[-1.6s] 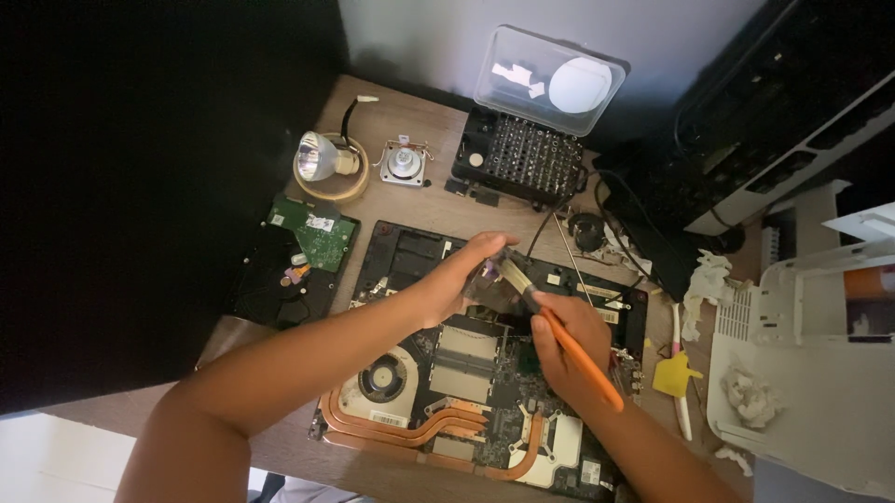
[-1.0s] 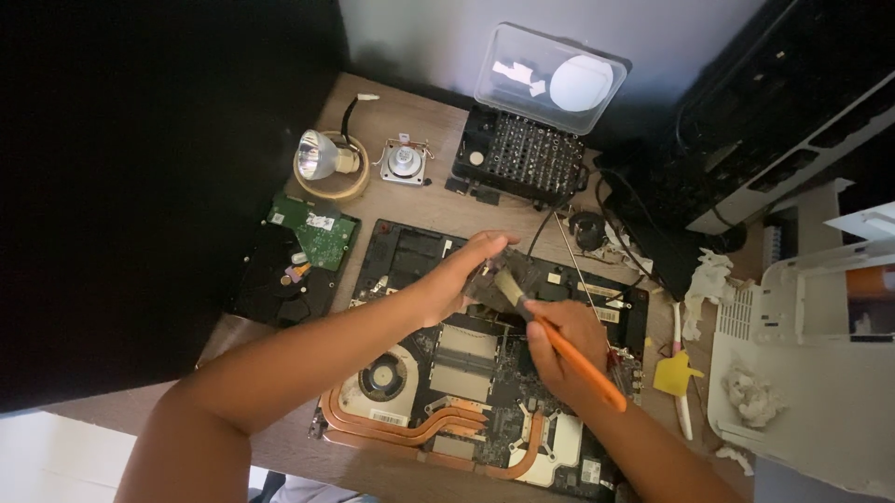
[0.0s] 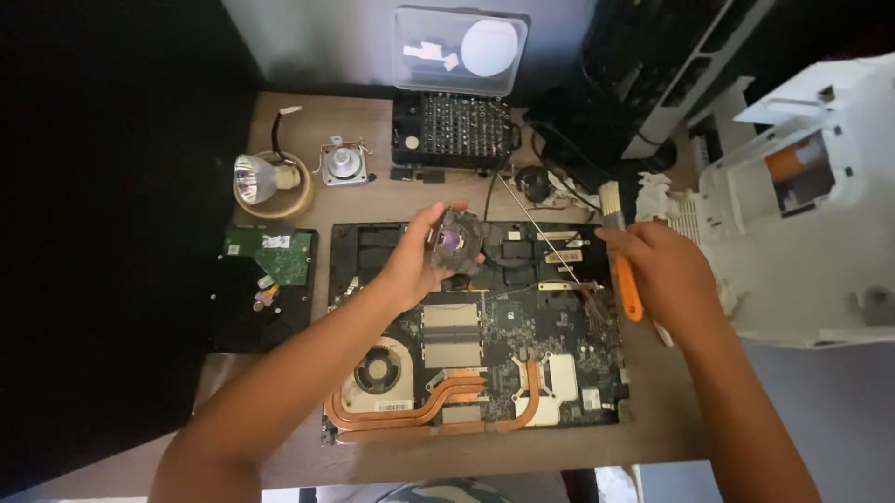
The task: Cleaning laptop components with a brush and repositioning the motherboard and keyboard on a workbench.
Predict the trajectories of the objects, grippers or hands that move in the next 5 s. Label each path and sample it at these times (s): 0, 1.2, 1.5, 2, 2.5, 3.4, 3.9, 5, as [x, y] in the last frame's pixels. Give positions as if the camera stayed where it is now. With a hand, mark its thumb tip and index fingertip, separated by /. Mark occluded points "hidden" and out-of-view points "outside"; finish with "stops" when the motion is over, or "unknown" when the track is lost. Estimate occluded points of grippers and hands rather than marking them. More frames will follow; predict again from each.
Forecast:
dark projector lamp housing: [456, 240] [447, 233] [340, 162] [451, 235] [280, 58] [290, 83] [293, 92] [293, 92]
left hand: [443, 205]/[467, 201] [453, 201]/[447, 191] [333, 138]/[328, 112] [457, 204]/[444, 179] [319, 57]/[240, 21] [341, 110]/[277, 48] [399, 188]/[371, 129] [407, 274]/[390, 226]
right hand: [620, 253]/[604, 240] [605, 268]/[608, 243] [609, 266]/[607, 243] [592, 278]/[593, 251] [593, 278]/[590, 254] [598, 289]/[592, 266] [632, 264]/[634, 248] [556, 240]/[567, 209]

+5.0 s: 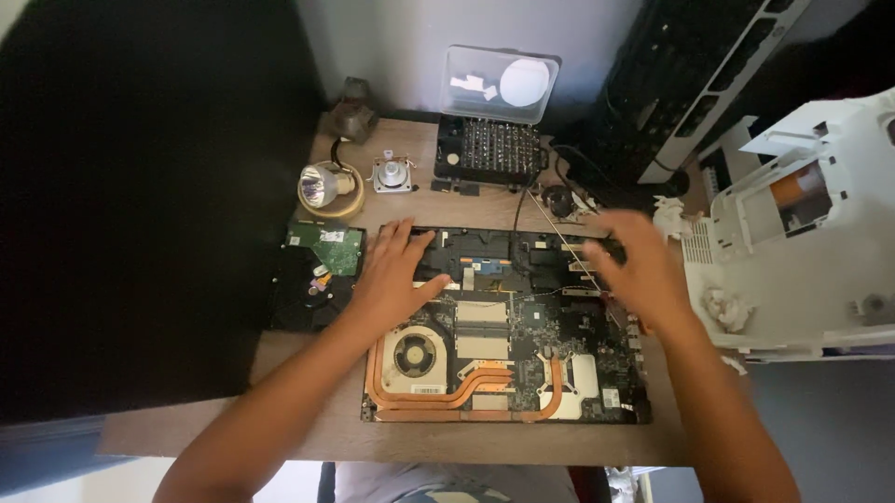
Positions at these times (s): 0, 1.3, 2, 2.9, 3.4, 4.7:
orange-handled paintbrush: [637, 264] [637, 264] [642, 269] [648, 279] [650, 271] [411, 210]
long screwdriver with red handle: [578, 257] [625, 270] [631, 273] [634, 273] [627, 268] [399, 221]
white toothbrush with yellow piece: hidden [657, 293] [657, 290] [656, 276] [656, 259] [439, 204]
right hand: [582, 250]/[592, 224] [638, 313]/[664, 292] [649, 314]/[661, 283] [672, 332]/[671, 324] [648, 299]/[654, 271] [429, 221]/[431, 177]

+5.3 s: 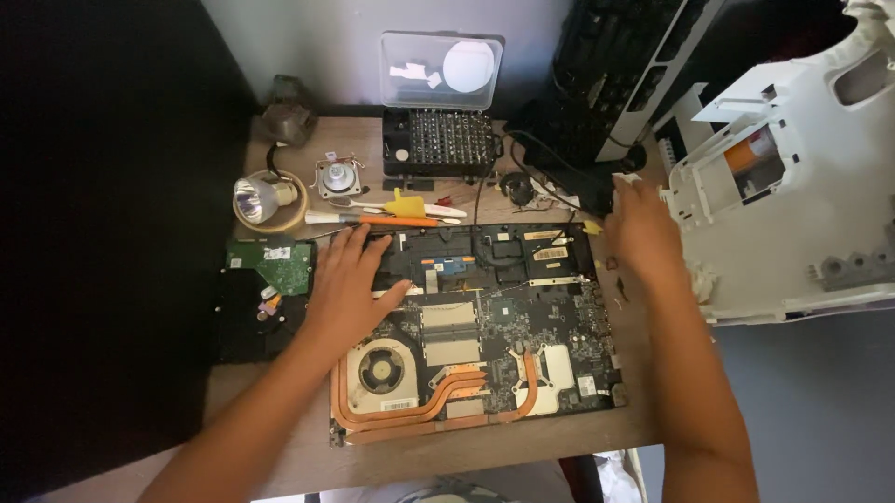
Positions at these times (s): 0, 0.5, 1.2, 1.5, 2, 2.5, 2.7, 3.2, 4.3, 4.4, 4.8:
crumpled white tissue: [631, 182] [635, 206] [622, 273] stops
black and silver keyboard: [625, 77] [625, 77] [625, 77] [631, 51] [629, 33] outside [368, 9] [370, 14] [399, 46] [438, 162] [438, 162]
right hand: [611, 219]/[617, 180] [638, 232]/[633, 205] [646, 108]/[698, 70] [638, 58]/[692, 24] [633, 57]/[678, 42] outside outside [438, 17]/outside [500, 25]/outside [526, 59]/[558, 21] [460, 466]/[448, 412]

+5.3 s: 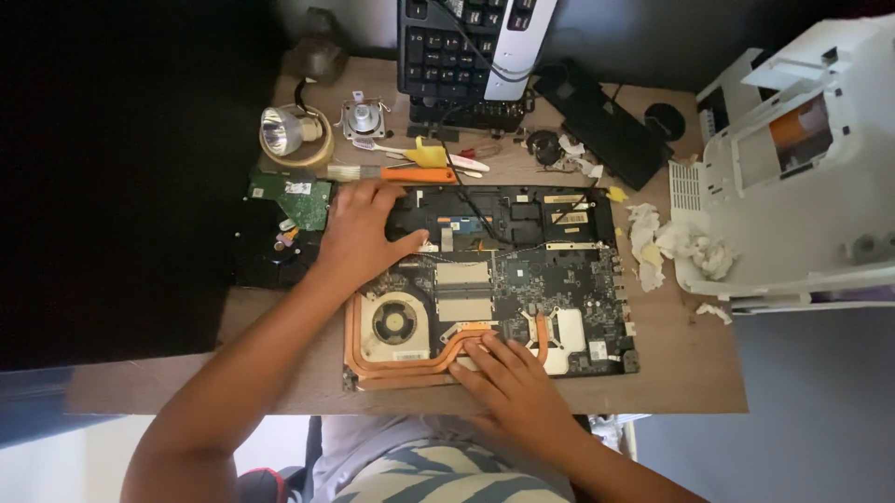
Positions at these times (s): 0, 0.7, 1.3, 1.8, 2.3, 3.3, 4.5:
open laptop chassis with motherboard: [484, 282] [495, 304] [511, 320] [587, 326] [609, 311] [584, 232] [593, 218]
left hand: [422, 236]/[400, 192] [417, 228]/[389, 229] [425, 246]/[392, 245] [458, 291]/[412, 310] [475, 290]/[471, 296] [513, 228]/[491, 235] [507, 215]/[508, 231]
right hand: [469, 417]/[455, 369] [465, 431]/[470, 383] [492, 425]/[483, 415] [618, 372]/[627, 388] [651, 363]/[764, 312] [642, 266]/[665, 233] [648, 334]/[676, 308]

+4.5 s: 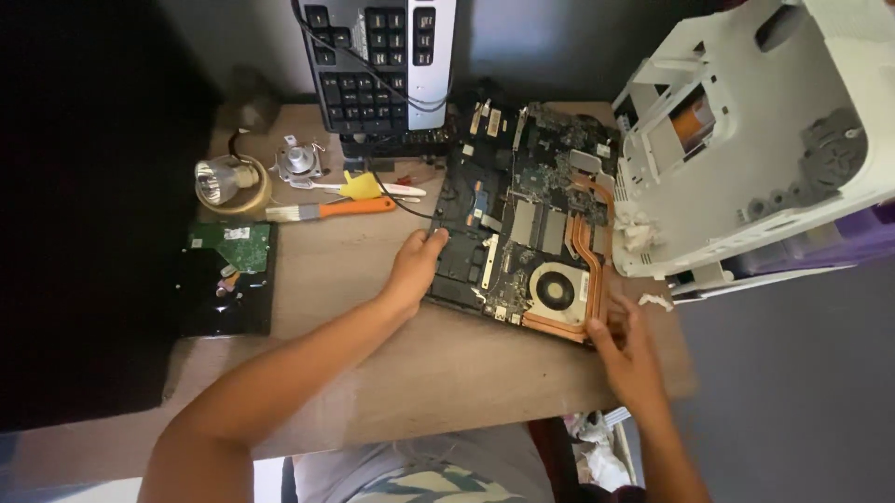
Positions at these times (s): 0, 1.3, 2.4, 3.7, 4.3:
open laptop chassis with motherboard: [527, 224] [537, 201] stops
left hand: [443, 232]/[448, 247] [477, 237]/[472, 229] stops
right hand: [589, 323]/[613, 295] [611, 303]/[619, 286] stops

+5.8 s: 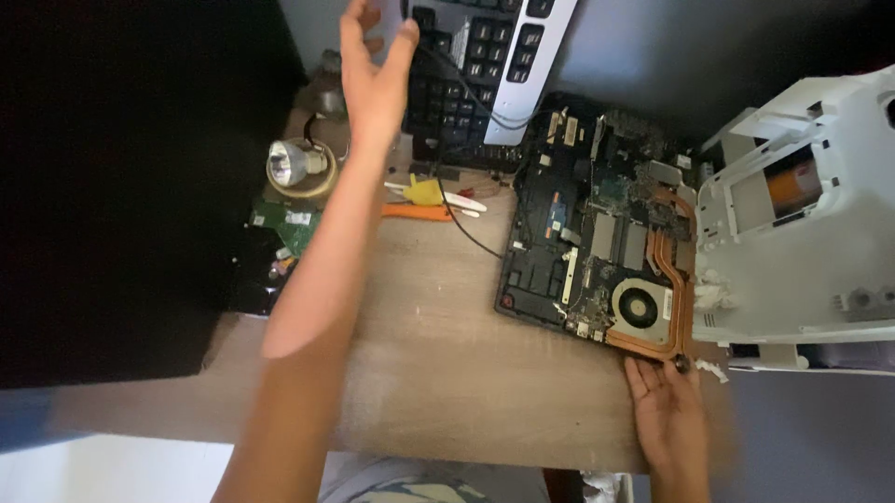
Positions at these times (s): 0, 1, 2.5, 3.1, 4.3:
left hand: [405, 33]/[374, 6] [418, 57]/[423, 62] [418, 59]/[421, 61] [420, 62]/[419, 61] [447, 91]/[398, 71]

